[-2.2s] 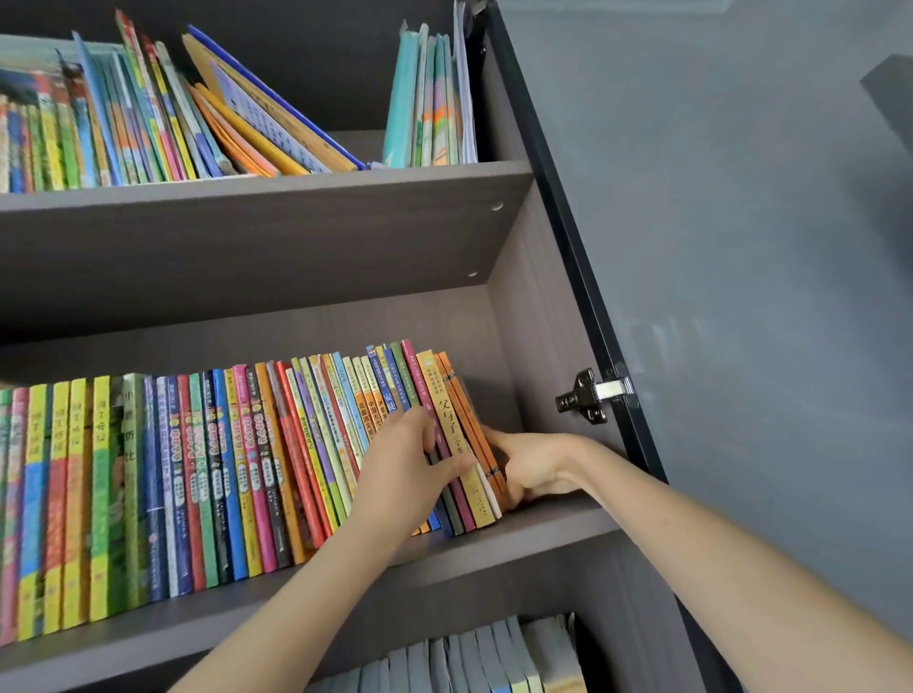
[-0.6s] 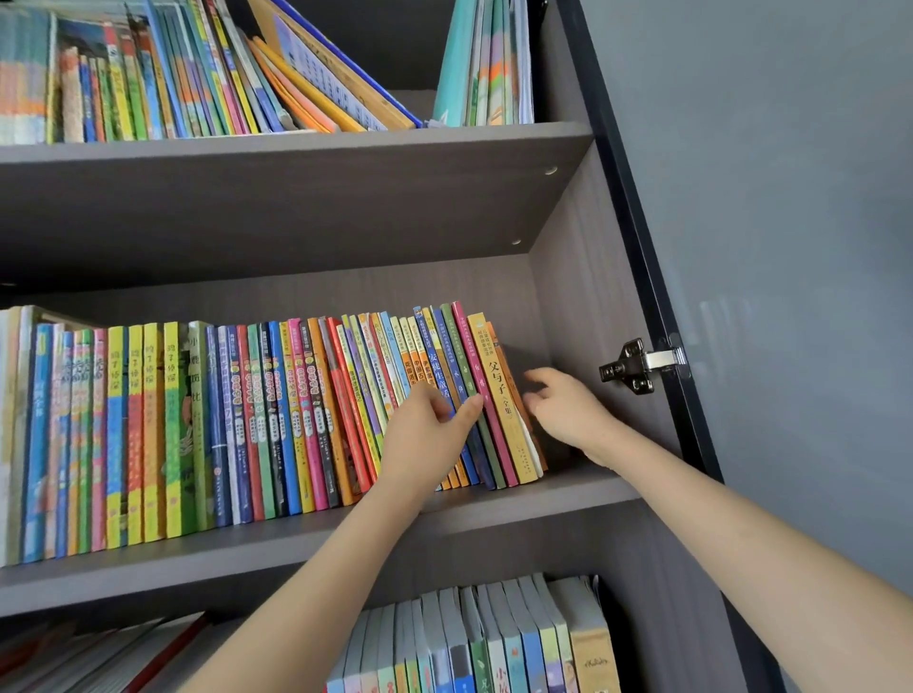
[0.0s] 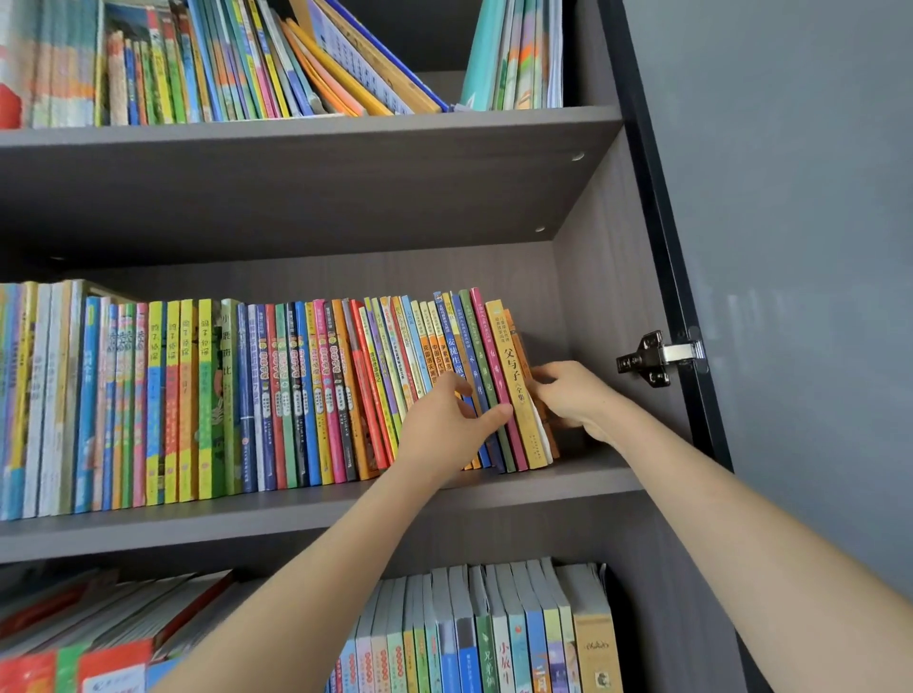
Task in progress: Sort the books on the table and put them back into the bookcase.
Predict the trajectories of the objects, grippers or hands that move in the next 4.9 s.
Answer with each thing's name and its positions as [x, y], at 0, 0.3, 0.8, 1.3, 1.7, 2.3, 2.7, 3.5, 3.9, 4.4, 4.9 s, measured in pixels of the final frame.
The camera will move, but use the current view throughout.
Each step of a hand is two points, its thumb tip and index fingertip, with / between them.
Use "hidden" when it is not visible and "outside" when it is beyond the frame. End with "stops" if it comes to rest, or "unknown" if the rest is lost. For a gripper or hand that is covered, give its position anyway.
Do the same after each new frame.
left hand: [506, 395]/[470, 380] [471, 389]/[452, 381] [38, 660]/[37, 656] unknown
right hand: [518, 376]/[512, 382] [547, 346]/[536, 347] [271, 544]/[250, 572] unknown

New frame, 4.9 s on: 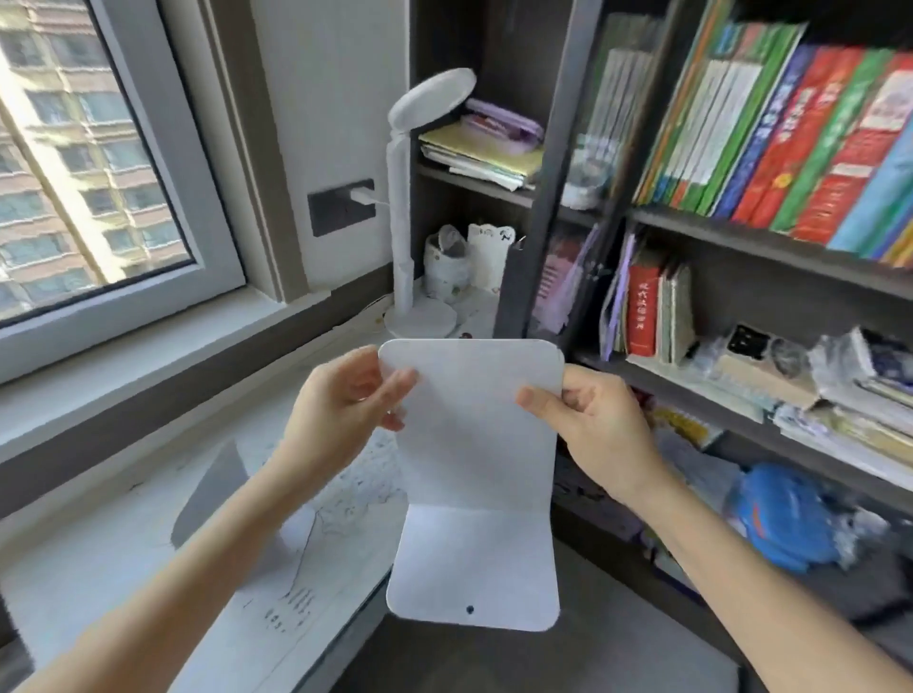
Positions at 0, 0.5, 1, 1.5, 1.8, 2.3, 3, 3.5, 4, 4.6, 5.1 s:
white L-shaped metal bookend: [472, 472] outside outside hidden outside outside outside outside outside outside outside
left hand: [415, 368]/[406, 386] outside outside outside outside outside outside outside outside outside outside
right hand: [518, 390]/[508, 378] outside outside unknown

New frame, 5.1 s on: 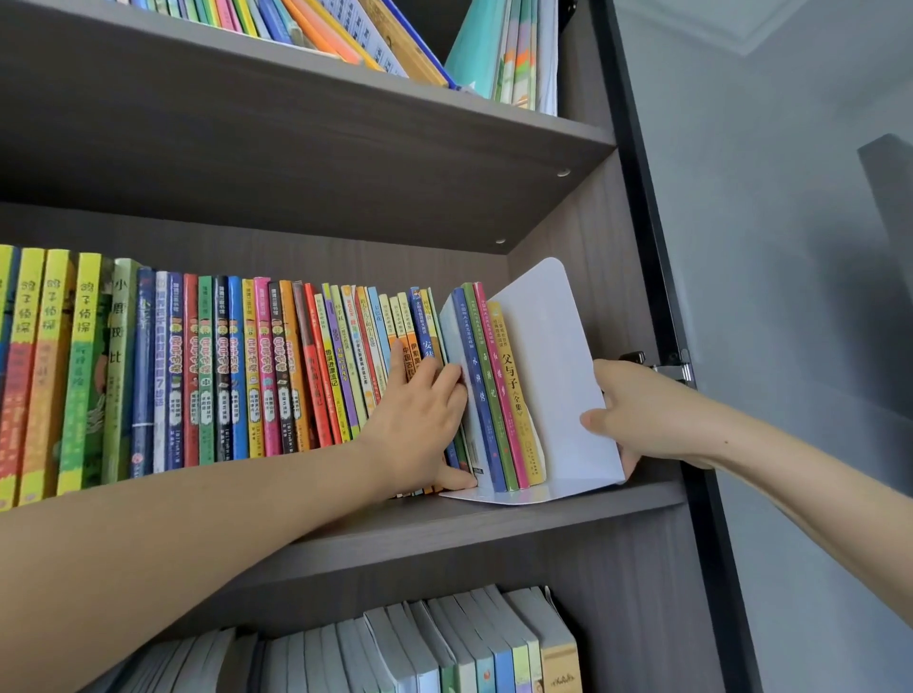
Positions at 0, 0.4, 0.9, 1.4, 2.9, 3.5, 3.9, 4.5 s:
white L-shaped metal bookend: [553, 383] [547, 384] [546, 383] [557, 382] [499, 396] [502, 392] [523, 382] [529, 421]
pair of thin orange books: hidden hidden hidden hidden hidden [510, 385] [510, 385] [518, 364]
left hand: [483, 470]/[455, 385] [484, 465]/[458, 385] [463, 476]/[454, 396] [472, 472]/[467, 386] [465, 366]/[458, 293] [488, 415]/[468, 320] [513, 394]/[484, 344] [499, 360]/[487, 365]
right hand: [583, 409]/[582, 403] [582, 401]/[573, 401] [585, 407]/[583, 400] [584, 428]/[559, 403] [532, 484]/[491, 466] [501, 480]/[477, 457] [521, 451]/[511, 471] [508, 390]/[521, 383]

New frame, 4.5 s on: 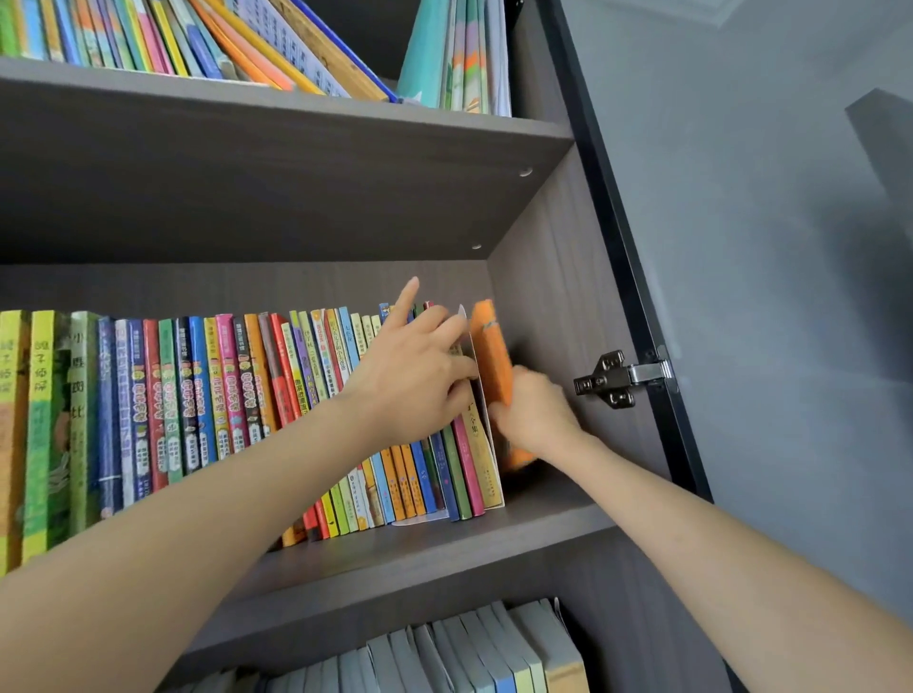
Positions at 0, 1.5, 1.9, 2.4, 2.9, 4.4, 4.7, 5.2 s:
white L-shaped metal bookend: [485, 421] [485, 421] [480, 483] [483, 468] [535, 457] [527, 406] [505, 391] [520, 397]
pair of thin orange books: [496, 374] [446, 277] [456, 337] [467, 353] [501, 373] [503, 400] [491, 408] [499, 398]
left hand: [470, 375]/[463, 379] [463, 413]/[471, 423] [478, 297]/[434, 226] [494, 307]/[462, 243] [497, 286]/[462, 256] [522, 435]/[514, 375] [508, 461]/[528, 421] [519, 463]/[500, 462]
right hand: [492, 401]/[506, 392] [454, 327]/[473, 320] [455, 390]/[478, 404] [490, 470]/[495, 481] [525, 452]/[523, 455] [498, 434]/[518, 458] [517, 459]/[499, 457] [531, 445]/[510, 457]

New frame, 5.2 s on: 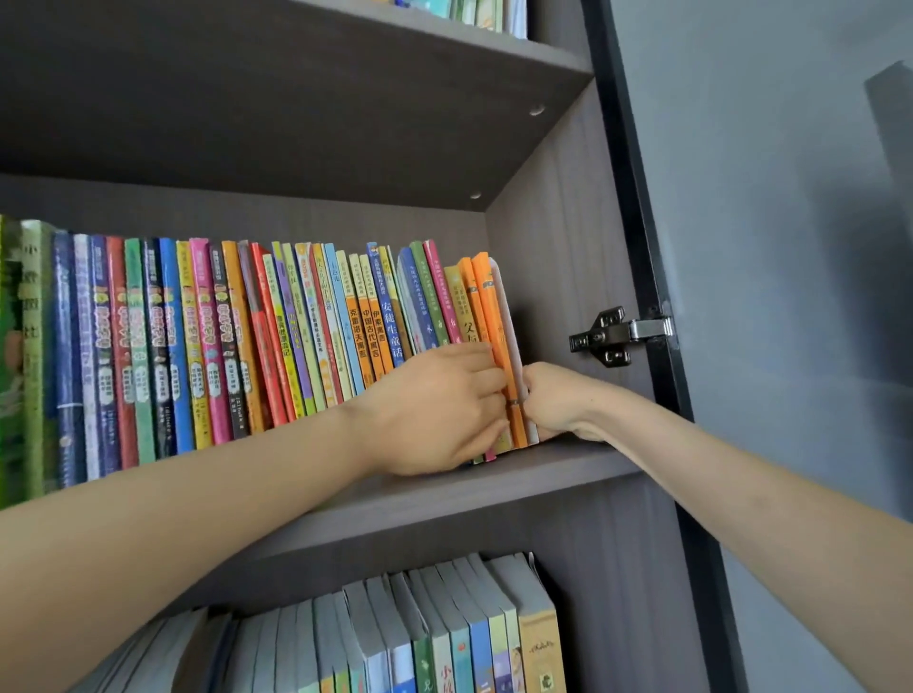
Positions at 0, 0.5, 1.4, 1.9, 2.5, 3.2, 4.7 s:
white L-shaped metal bookend: [514, 350] [505, 341] [496, 344] stops
left hand: [510, 413]/[489, 413] [505, 410]/[471, 431] [496, 408]/[467, 430] [456, 379]/[441, 397] unknown
right hand: [521, 400]/[498, 412] [488, 388]/[483, 405] [486, 407]/[520, 403] [516, 363]/[521, 379] unknown

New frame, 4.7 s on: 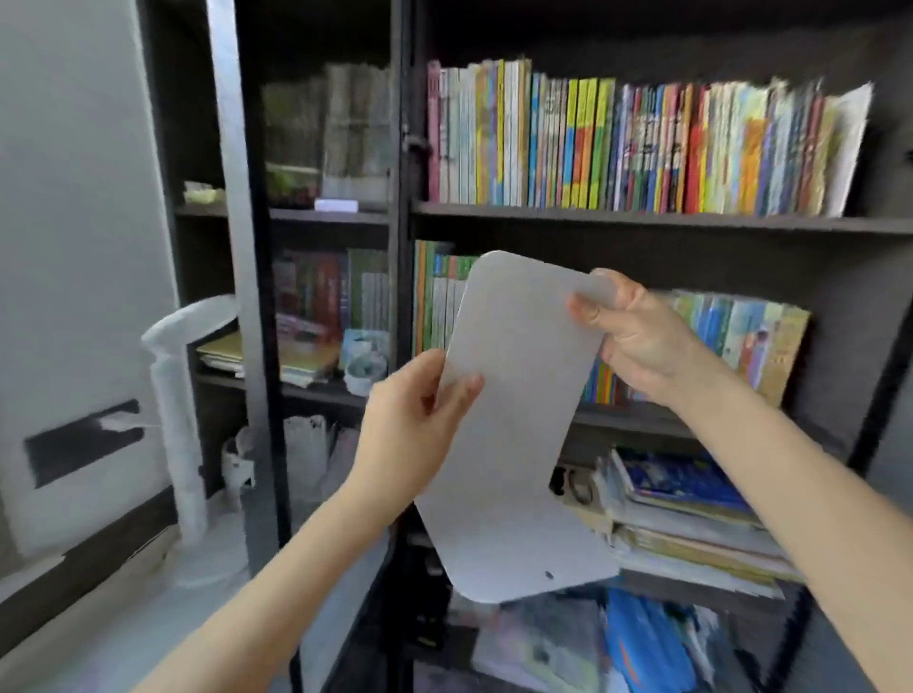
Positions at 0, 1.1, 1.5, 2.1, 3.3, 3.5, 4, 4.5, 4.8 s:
white L-shaped metal bookend: [514, 421] [468, 119] [457, 122] [467, 129] [447, 138] [450, 136] [449, 136] [443, 139] [442, 138]
left hand: [480, 370]/[439, 409] [440, 119]/[440, 141] [432, 124]/[434, 143] [444, 129]/[448, 145] [428, 133]/[427, 144] [430, 130]/[429, 142] [432, 132]/[432, 143] [428, 134]/[428, 147] [427, 136]/[425, 147]
right hand: [580, 306]/[564, 295] [459, 187]/[430, 177] [451, 197]/[420, 184] [447, 193]/[420, 174] [472, 196]/[455, 196] [474, 193]/[466, 184] [464, 189]/[450, 181] [447, 151]/[432, 145] [449, 118]/[435, 95]

